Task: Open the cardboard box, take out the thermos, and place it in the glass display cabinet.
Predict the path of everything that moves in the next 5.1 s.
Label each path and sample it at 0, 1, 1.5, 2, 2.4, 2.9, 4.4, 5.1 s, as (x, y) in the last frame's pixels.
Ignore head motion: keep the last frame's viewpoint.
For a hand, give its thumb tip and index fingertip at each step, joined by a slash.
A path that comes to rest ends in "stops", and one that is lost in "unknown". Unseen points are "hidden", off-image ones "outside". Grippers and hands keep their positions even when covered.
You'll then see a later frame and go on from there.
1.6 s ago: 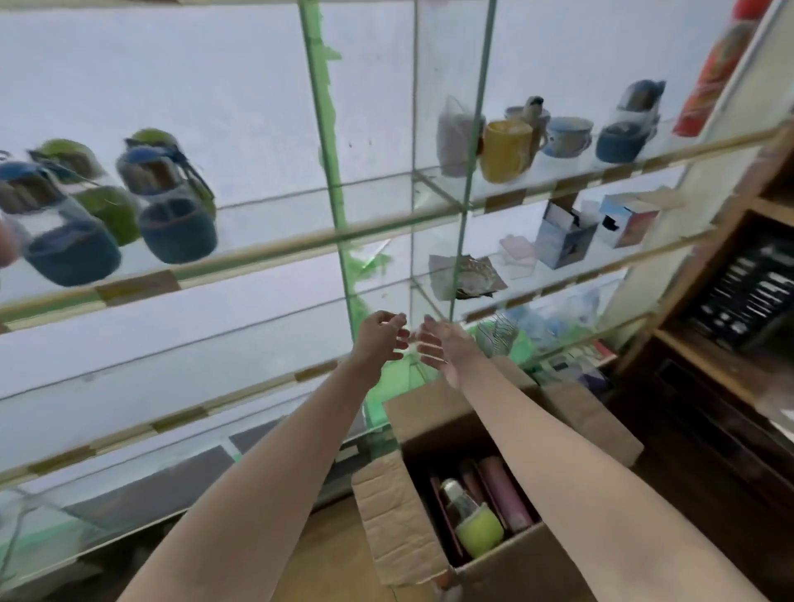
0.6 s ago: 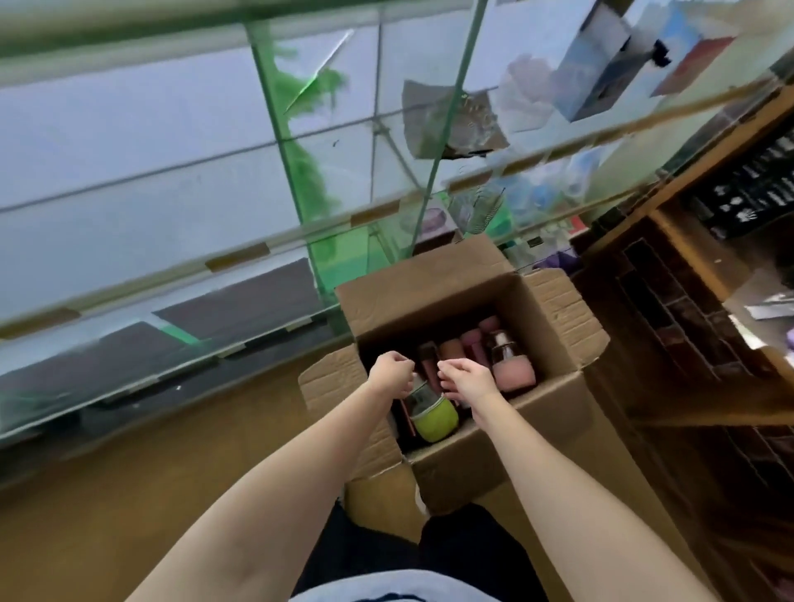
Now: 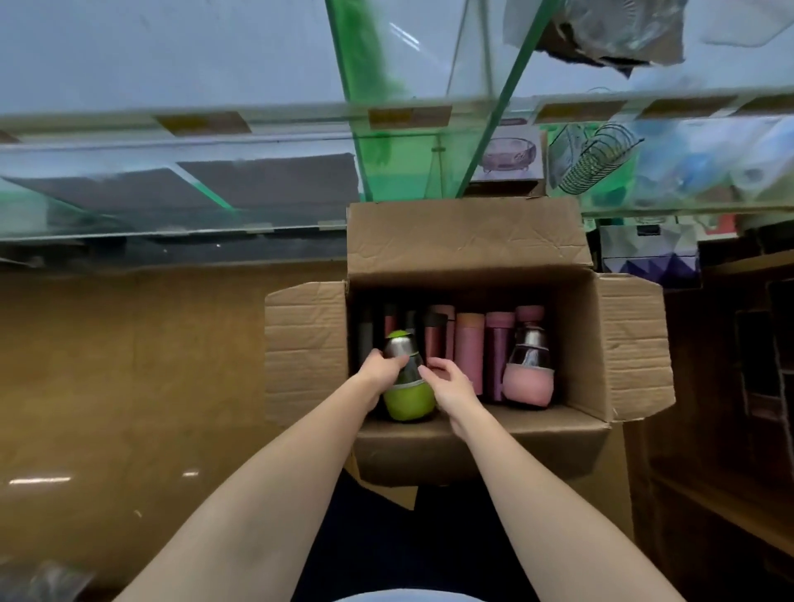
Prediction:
green-sleeved round glass bottle: (406, 382) (379, 306) (353, 273) hidden hidden hidden hidden hidden
left hand: (407, 355)/(385, 356) (398, 279)/(382, 265) (374, 210)/(337, 177) unknown
right hand: (420, 368)/(426, 362) (406, 291)/(406, 293) (403, 228)/(408, 231) unknown

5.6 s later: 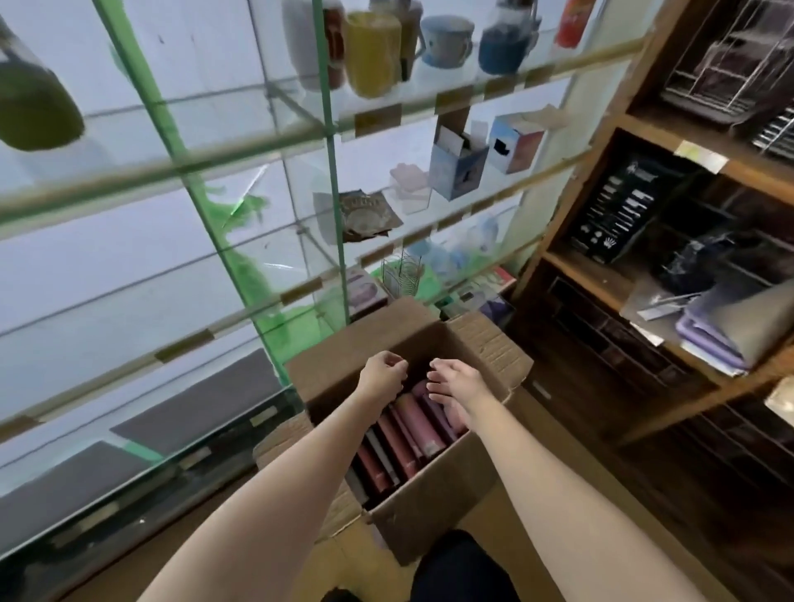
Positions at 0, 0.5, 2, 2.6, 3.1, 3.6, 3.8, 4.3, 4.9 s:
dark red thermos with black lid: (397, 443) (397, 443) (351, 380) (257, 242) (58, 69) outside (9, 83) (11, 105) (11, 105)
left hand: (404, 365)/(406, 368) (371, 404)/(375, 402) (341, 358)/(336, 361) (241, 190)/(228, 195) outside outside outside (79, 162)/(90, 164) (327, 340)/(331, 344)
right hand: (435, 365)/(430, 367) (404, 403)/(401, 407) (354, 362)/(359, 360) (262, 213)/(271, 215) (65, 22)/(70, 28) outside (21, 70)/(12, 63) (153, 160)/(147, 162) (376, 340)/(374, 344)

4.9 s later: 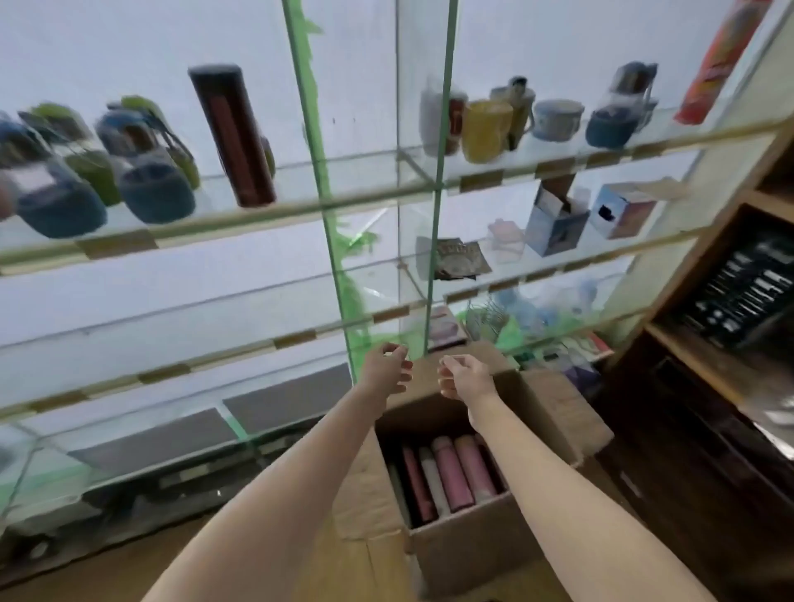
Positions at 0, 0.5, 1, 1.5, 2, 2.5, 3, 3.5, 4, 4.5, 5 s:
pink thermos with orange lid: (475, 468) (475, 468) (475, 468) (475, 468) (477, 467) (478, 469) (478, 461) (475, 468) (475, 467) (484, 440) (487, 383)
left hand: (403, 351)/(406, 355) (448, 426)/(451, 431) (463, 441)/(465, 446) (453, 442)/(466, 452) (467, 430)/(464, 438) (479, 441)/(468, 434) (480, 442)/(472, 436) (467, 441)/(467, 435) (465, 441)/(469, 437) (484, 416)/(471, 405) (485, 356)/(462, 344)
right hand: (445, 362)/(442, 365) (490, 433)/(486, 435) (488, 439)/(483, 440) (481, 432)/(475, 450) (487, 441)/(482, 455) (498, 455)/(492, 474) (496, 459)/(492, 465) (478, 482)/(486, 489) (484, 486)/(491, 505) (498, 460)/(502, 475) (516, 404)/(513, 415)

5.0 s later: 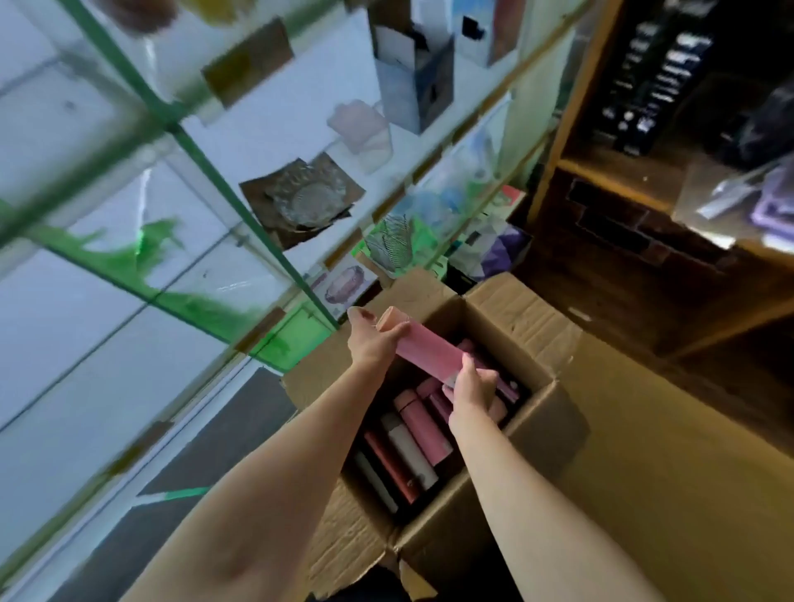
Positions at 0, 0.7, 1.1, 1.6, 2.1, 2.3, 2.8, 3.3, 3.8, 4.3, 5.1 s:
pink thermos with orange lid: (426, 349) (356, 326) (223, 345) outside outside outside outside outside stops
left hand: (409, 321)/(374, 317) (354, 307)/(304, 306) (213, 302)/(154, 285) outside outside outside outside outside (256, 404)/(258, 404) (347, 423)/(356, 434) (416, 442)/(429, 448)
right hand: (469, 357)/(470, 368) (392, 336)/(399, 335) (250, 345)/(255, 314) outside outside outside outside outside (301, 354)/(312, 364) (397, 406)/(404, 417) (415, 410)/(408, 406)

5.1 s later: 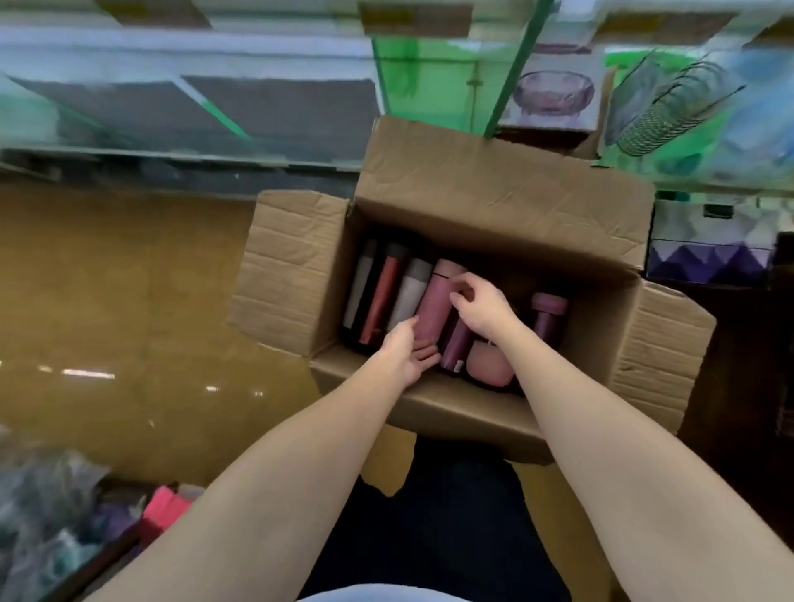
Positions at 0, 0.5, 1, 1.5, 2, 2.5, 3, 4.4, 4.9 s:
pink thermos with pale pink lid: (437, 303) (435, 304) (440, 298) (431, 288) (366, 271) (74, 73) hidden hidden hidden
left hand: (422, 320)/(425, 332) (421, 321)/(428, 320) (423, 308)/(427, 309) (401, 279)/(387, 283) (307, 253)/(286, 239) outside unknown
right hand: (452, 297)/(451, 284) (445, 296)/(450, 258) (450, 290)/(460, 255) (463, 292)/(493, 264) (414, 300)/(464, 272) (214, 163)/(353, 74) unknown

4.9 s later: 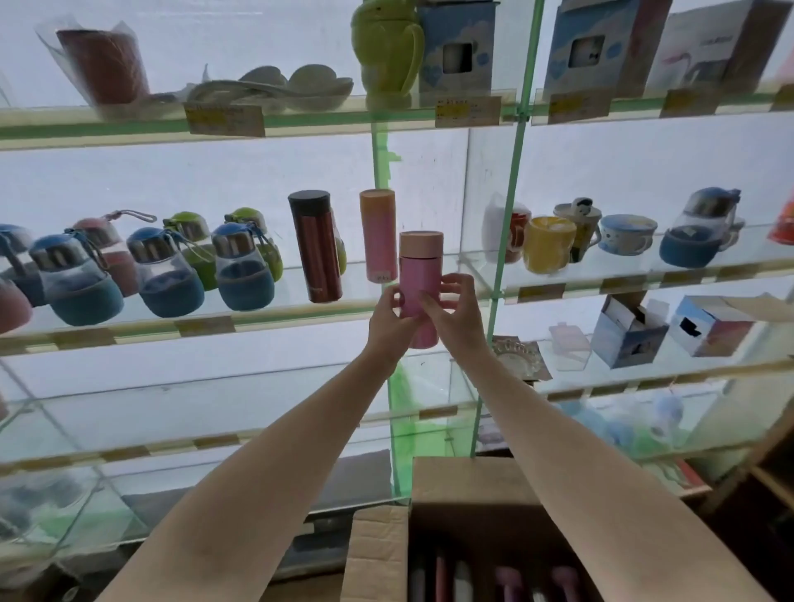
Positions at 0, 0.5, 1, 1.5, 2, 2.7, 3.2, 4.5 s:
pink thermos with pale pink lid: (421, 288) (420, 389) (419, 368) (419, 369) (419, 376) stops
left hand: (430, 312)/(414, 291) (422, 401)/(407, 376) (420, 379)/(409, 362) (421, 384)/(408, 371) (421, 433)/(411, 433) (498, 566)/(491, 567) outside (542, 600)/(533, 575)
right hand: (419, 294)/(441, 279) (416, 384)/(430, 371) (420, 370)/(429, 353) (424, 373)/(433, 360) (439, 414)/(446, 417) (518, 566)/(523, 571) outside outside/(545, 601)

